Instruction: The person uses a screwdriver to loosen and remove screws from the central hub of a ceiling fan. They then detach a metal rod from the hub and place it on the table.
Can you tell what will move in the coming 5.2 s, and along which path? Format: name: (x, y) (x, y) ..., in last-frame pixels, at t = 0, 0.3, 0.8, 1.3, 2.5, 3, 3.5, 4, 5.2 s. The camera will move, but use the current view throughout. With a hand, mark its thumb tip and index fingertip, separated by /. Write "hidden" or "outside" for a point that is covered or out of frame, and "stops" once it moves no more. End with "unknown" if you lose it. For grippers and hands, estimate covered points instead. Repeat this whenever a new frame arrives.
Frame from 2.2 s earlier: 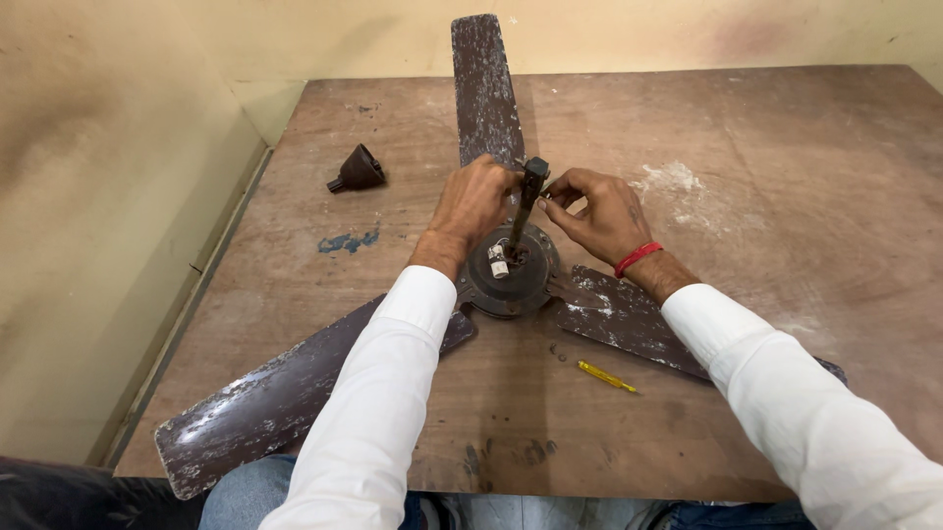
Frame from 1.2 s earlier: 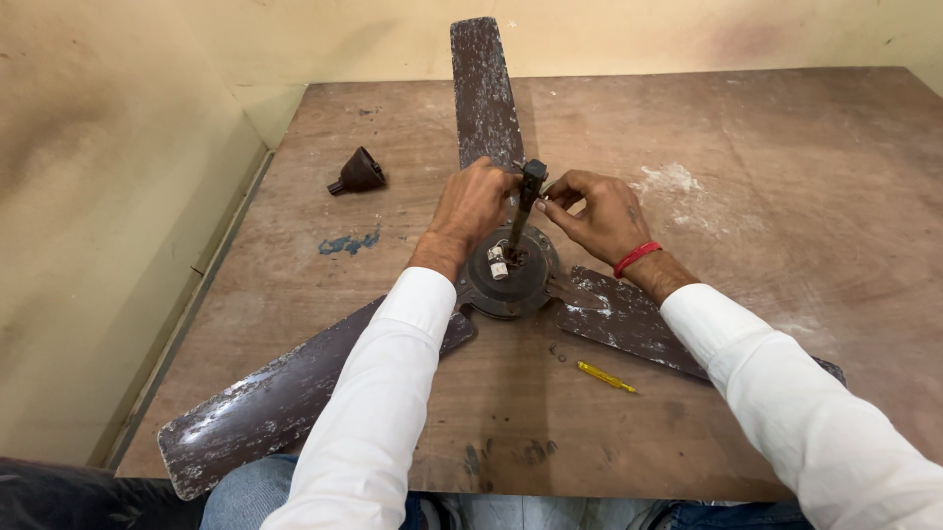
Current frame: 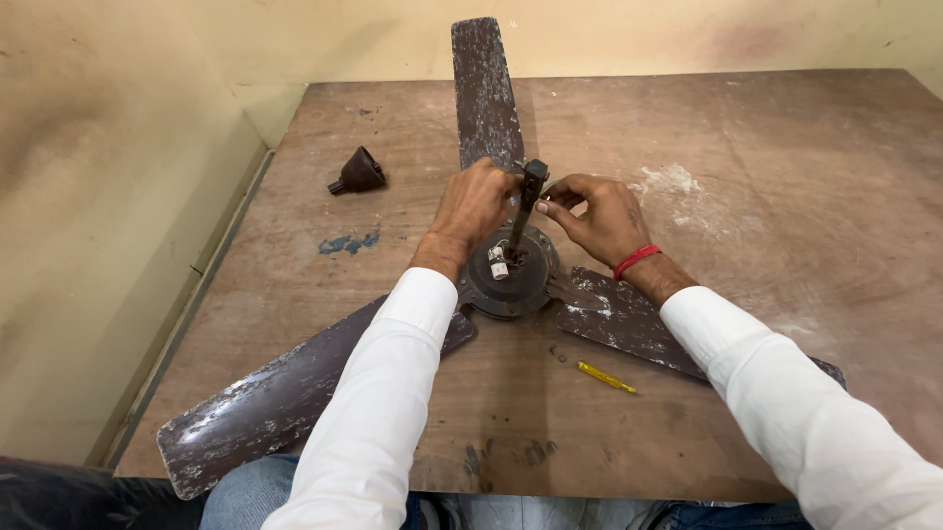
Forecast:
small metal bolt: (544, 197) (544, 196) (544, 195) (544, 196) (543, 194) (545, 194) (544, 194) (545, 193) (593, 266)
left hand: (502, 191)/(521, 183) (500, 192)/(524, 181) (501, 192)/(523, 183) (499, 190)/(524, 184) (499, 191)/(525, 182) (499, 191)/(526, 183) (501, 191)/(524, 184) (501, 192)/(524, 183) (504, 240)/(501, 234)
right hand: (542, 207)/(550, 198) (544, 202)/(549, 199) (544, 205)/(548, 200) (543, 205)/(548, 199) (543, 202)/(549, 197) (544, 204)/(551, 207) (543, 203)/(550, 203) (543, 205)/(549, 198) (599, 274)/(600, 276)

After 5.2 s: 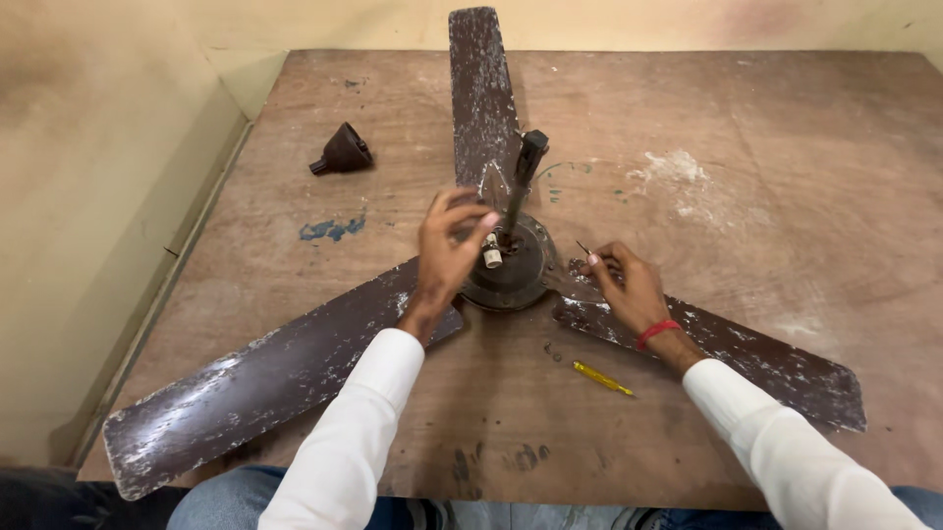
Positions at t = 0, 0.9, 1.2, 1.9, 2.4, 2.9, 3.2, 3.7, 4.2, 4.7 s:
yellow screwdriver: (601, 378) (601, 378) (601, 378) (601, 378) (601, 378) (595, 381) (579, 352) (599, 294) (575, 276) (573, 266)
dark metal shackle clamp: (533, 147) (497, 91) (492, 102) (507, 410) (483, 373) (501, 380) stops
small metal bolt: (585, 249) (599, 300) (598, 302) (512, 423) (497, 415) (481, 407) (472, 402) stops
left hand: (494, 221)/(491, 214) (533, 103)/(528, 93) (519, 103)/(522, 106) (500, 392)/(511, 402) (501, 417)/(492, 373) (479, 371)/(476, 341) (432, 365)/(449, 312) (442, 364)/(431, 299) (423, 362)/(432, 299) (420, 357)/(434, 296)
right hand: (591, 257)/(592, 259) (615, 308)/(613, 311) (612, 310)/(608, 309) (521, 437)/(518, 414) (582, 400)/(581, 378) (600, 399)/(592, 368) (597, 380)/(588, 324) (619, 310)/(631, 265) (587, 269)/(609, 236) (585, 265)/(606, 239)

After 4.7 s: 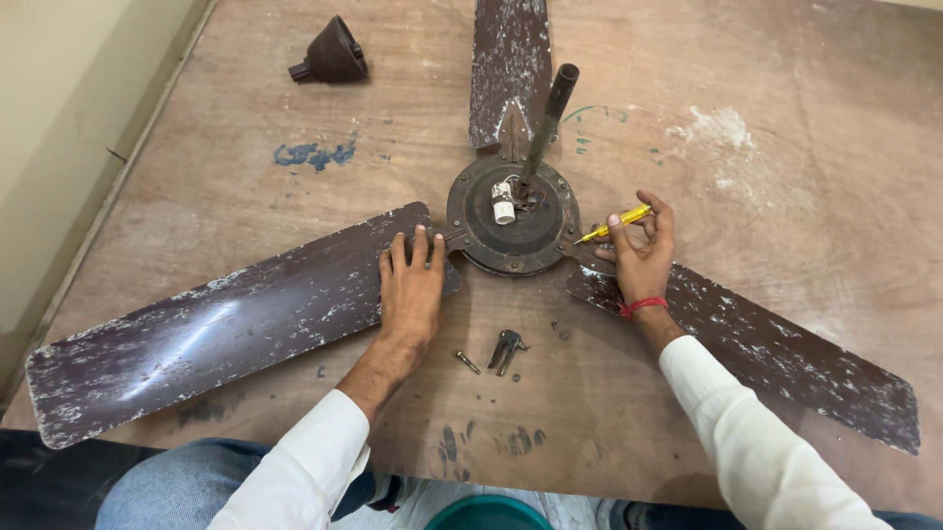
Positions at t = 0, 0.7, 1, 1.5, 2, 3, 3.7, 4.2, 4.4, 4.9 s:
left hand: (415, 300)/(437, 235) (435, 310)/(438, 239) (436, 306)/(440, 241) (438, 301)/(440, 238) (436, 305)/(441, 238) (550, 307)/(553, 260) (517, 296)/(552, 268) (537, 311)/(554, 267) (518, 314)/(553, 265) (514, 316)/(549, 259)
right hand: (613, 220)/(642, 193) (592, 208)/(623, 179) (603, 222)/(640, 194) (611, 226)/(652, 198) (610, 228)/(646, 201) (615, 229)/(648, 206) (605, 234)/(640, 209) (605, 235)/(639, 210) (602, 232)/(632, 203) (598, 225)/(612, 178)

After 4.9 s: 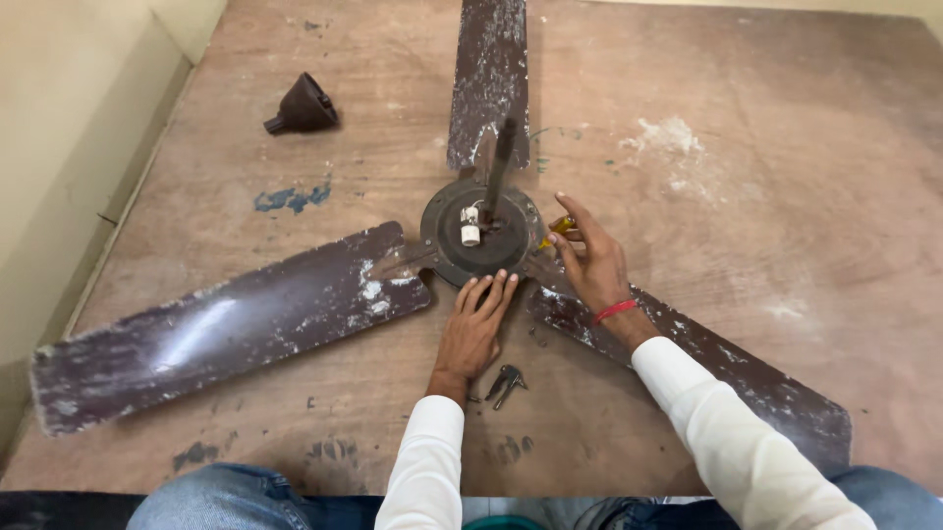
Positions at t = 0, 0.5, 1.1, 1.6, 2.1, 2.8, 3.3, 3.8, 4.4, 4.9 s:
left hand: (489, 332)/(514, 275) (489, 328)/(515, 284) (491, 330)/(519, 283) (488, 320)/(516, 276) (487, 327)/(498, 271) (521, 279)/(504, 261) (526, 289)/(525, 259) (525, 281)/(523, 236) stops
right hand: (553, 239)/(560, 196) (550, 235)/(549, 202) (558, 230)/(560, 206) (561, 231)/(565, 214) (561, 232)/(562, 217) (564, 228)/(567, 212) (558, 230)/(563, 208) (558, 235)/(566, 213) (554, 234)/(559, 218) (549, 235)/(555, 210)

